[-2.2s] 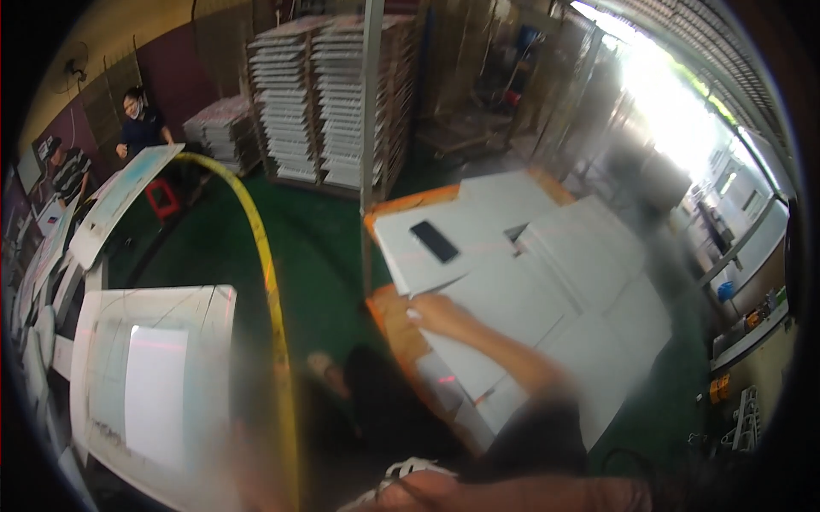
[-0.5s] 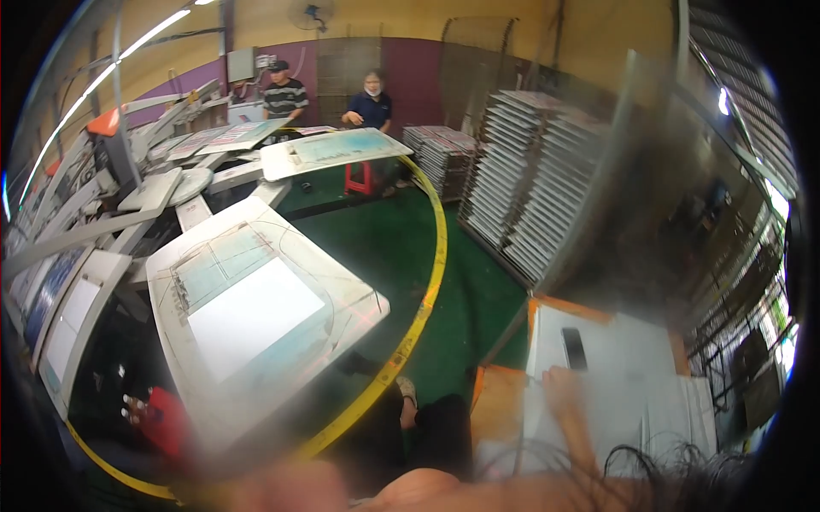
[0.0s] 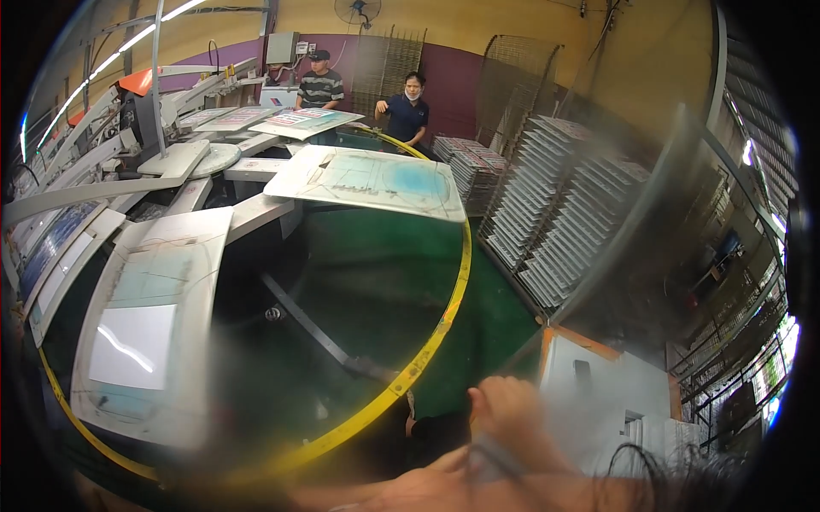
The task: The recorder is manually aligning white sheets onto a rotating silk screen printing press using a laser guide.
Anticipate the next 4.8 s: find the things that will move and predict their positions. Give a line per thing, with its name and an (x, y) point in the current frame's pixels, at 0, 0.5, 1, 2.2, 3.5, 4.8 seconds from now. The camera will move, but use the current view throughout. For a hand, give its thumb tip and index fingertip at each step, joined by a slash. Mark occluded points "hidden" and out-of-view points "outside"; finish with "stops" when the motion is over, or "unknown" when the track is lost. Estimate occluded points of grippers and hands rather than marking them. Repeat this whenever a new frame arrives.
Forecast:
glossy white sheet: (502, 463) (370, 327) (348, 289) (305, 305) (300, 299) (306, 299)
left hand: (474, 469)/(483, 453) (313, 392)/(309, 372) (275, 357)/(262, 335) (276, 392)/(270, 381) (273, 390)/(269, 381) (270, 387)/(268, 380)
right hand: (472, 397)/(486, 396) (497, 332)/(503, 309) (435, 282)/(433, 272) unknown

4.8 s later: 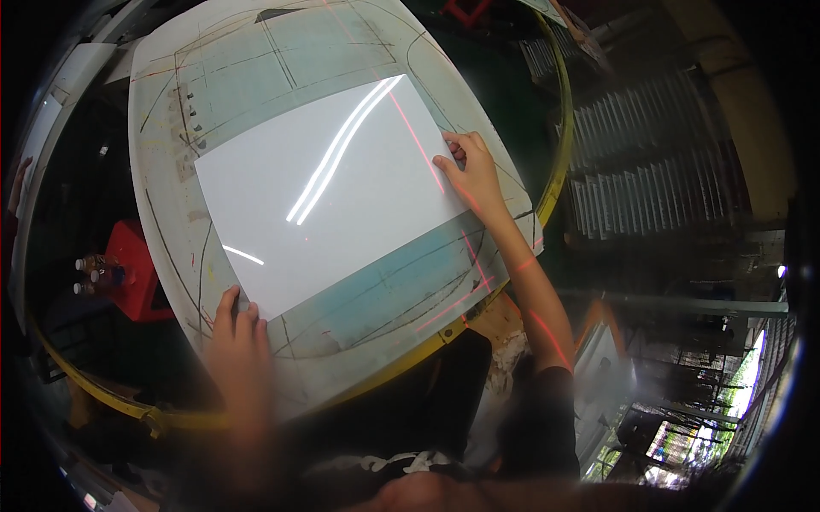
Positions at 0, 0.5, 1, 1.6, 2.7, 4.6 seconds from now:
glossy white sheet: hidden hidden hidden outside outside (494, 127)
left hand: (255, 324)/(251, 311) (251, 324)/(246, 310) (272, 313)/(265, 296) outside outside/(518, 500) (390, 246)/(388, 221)
right hand: (436, 161)/(443, 139) (428, 163)/(436, 139) (419, 161)/(415, 134) (544, 380)/(559, 364) (543, 396)/(556, 389) (534, 142)/(532, 129)

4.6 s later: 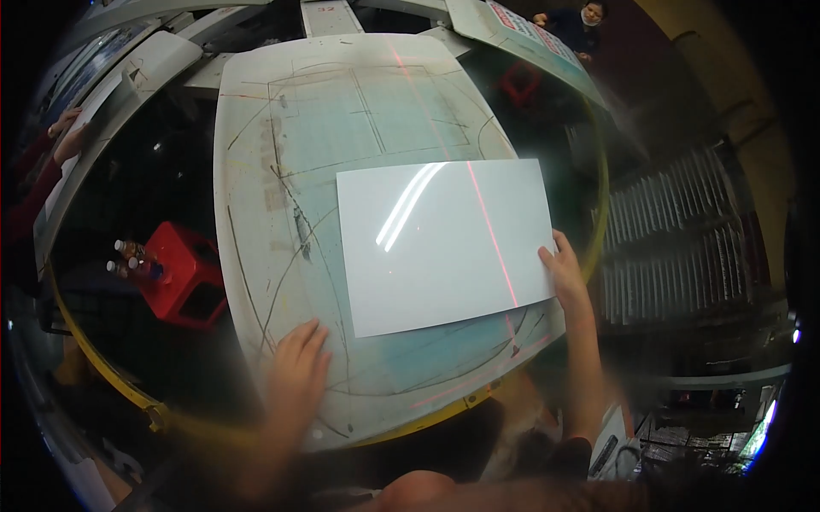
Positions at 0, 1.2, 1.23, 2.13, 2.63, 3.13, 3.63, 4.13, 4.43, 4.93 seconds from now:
glossy white sheet: (447, 243) (385, 234) (385, 235) (402, 242) (412, 246) (438, 256) (504, 359) stops
left hand: (324, 358)/(323, 332) (321, 367)/(317, 355) (321, 367)/(317, 355) (317, 366)/(315, 354) (313, 365)/(311, 354) (297, 339)/(292, 328) (287, 303)/(283, 288) (356, 328)/(347, 290) (367, 351)/(365, 312) (372, 370)/(370, 328)
right hand: (540, 247)/(542, 230) (505, 239)/(506, 222) (505, 240)/(506, 223) (498, 246)/(506, 223) (494, 248)/(503, 225) (464, 239)/(472, 214) (519, 398)/(531, 385) (527, 444)/(530, 443) (527, 447)/(535, 441) (542, 458)/(551, 455)

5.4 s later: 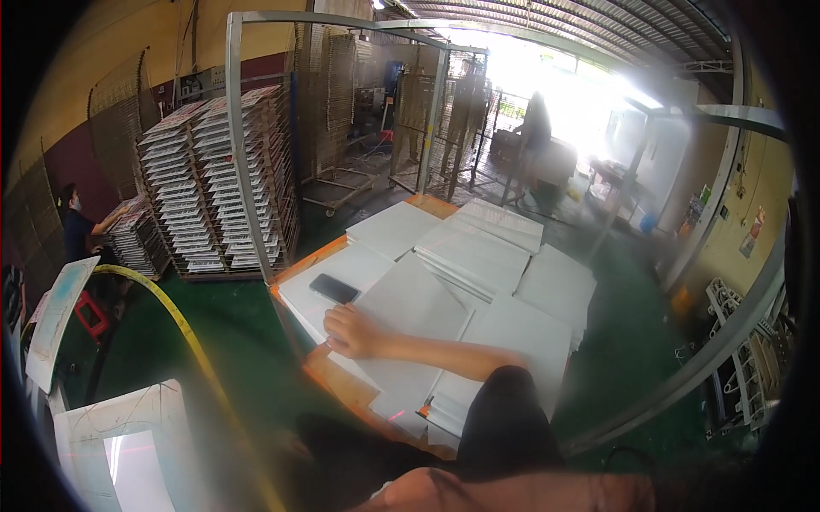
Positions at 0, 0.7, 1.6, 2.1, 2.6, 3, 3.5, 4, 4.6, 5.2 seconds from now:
glossy white sheet: (402, 325) (275, 376) (275, 377) (212, 364) (162, 348) (152, 442) (142, 465) (145, 468) stops
left hand: (240, 509)/(214, 499) (301, 478)/(300, 473) outside unknown
right hand: (330, 344)/(331, 333) (236, 485)/(208, 470) (320, 310)/(317, 290) unknown

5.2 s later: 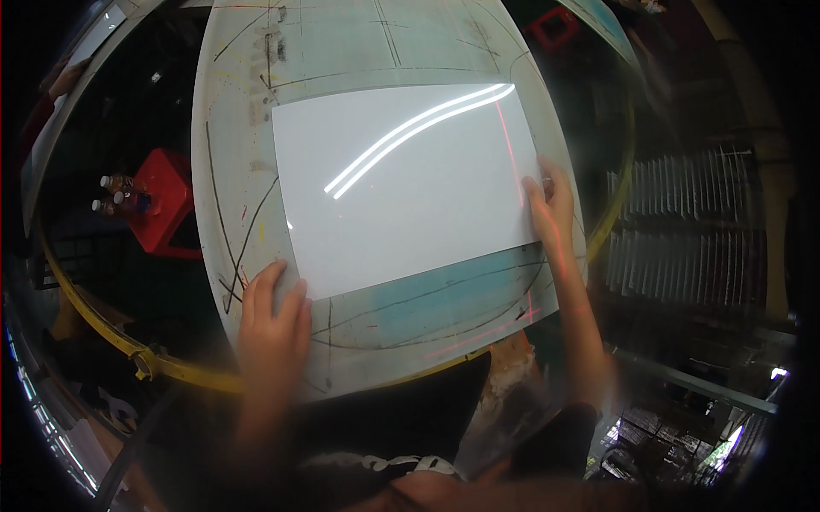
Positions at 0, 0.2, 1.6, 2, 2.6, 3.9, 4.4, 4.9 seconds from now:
glossy white sheet: (405, 188) (404, 187) (406, 186) (406, 185) (406, 188) (429, 218) stops
left hand: (300, 305)/(299, 289) (300, 305)/(299, 287) (293, 303)/(293, 284) (292, 303)/(292, 284) (293, 303)/(293, 284) (292, 377)/(303, 323) (383, 425)/(405, 372) (409, 460)/(433, 434)
right hand: (525, 181)/(535, 159) (523, 181)/(533, 159) (515, 183)/(528, 163) (516, 183)/(529, 162) (516, 183)/(528, 164) (550, 315)/(572, 285) (504, 447)/(534, 431) (522, 431)/(537, 419)

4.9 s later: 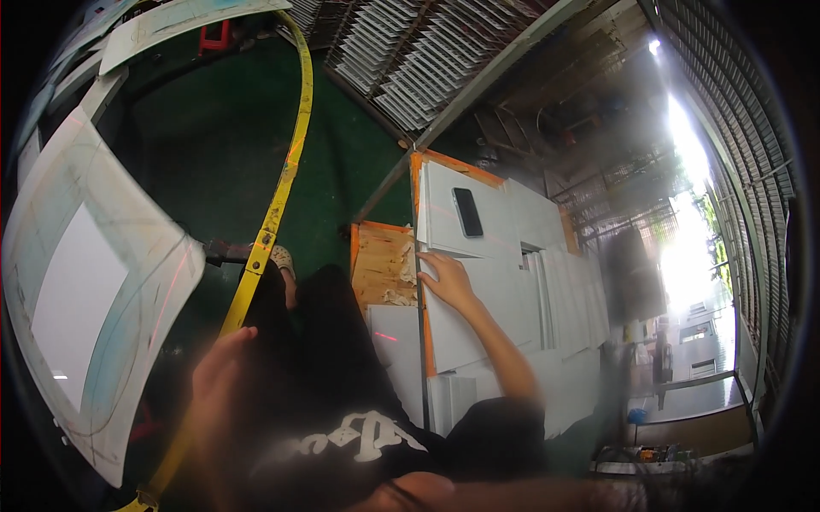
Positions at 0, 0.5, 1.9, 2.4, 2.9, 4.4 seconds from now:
glossy white sheet: (479, 314) (475, 310) (152, 220) (144, 196) (108, 214) (105, 224)
left hand: (237, 368)/(245, 335) (251, 357)/(260, 326) (163, 322)/(160, 310) (114, 320)/(100, 304) (130, 339)/(118, 327) (127, 338)/(122, 336)
right hand: (419, 275)/(419, 254) (420, 275)/(423, 255) (284, 135)/(297, 95) (213, 136)/(212, 129) (182, 148)/(184, 143) (172, 155)/(179, 147)

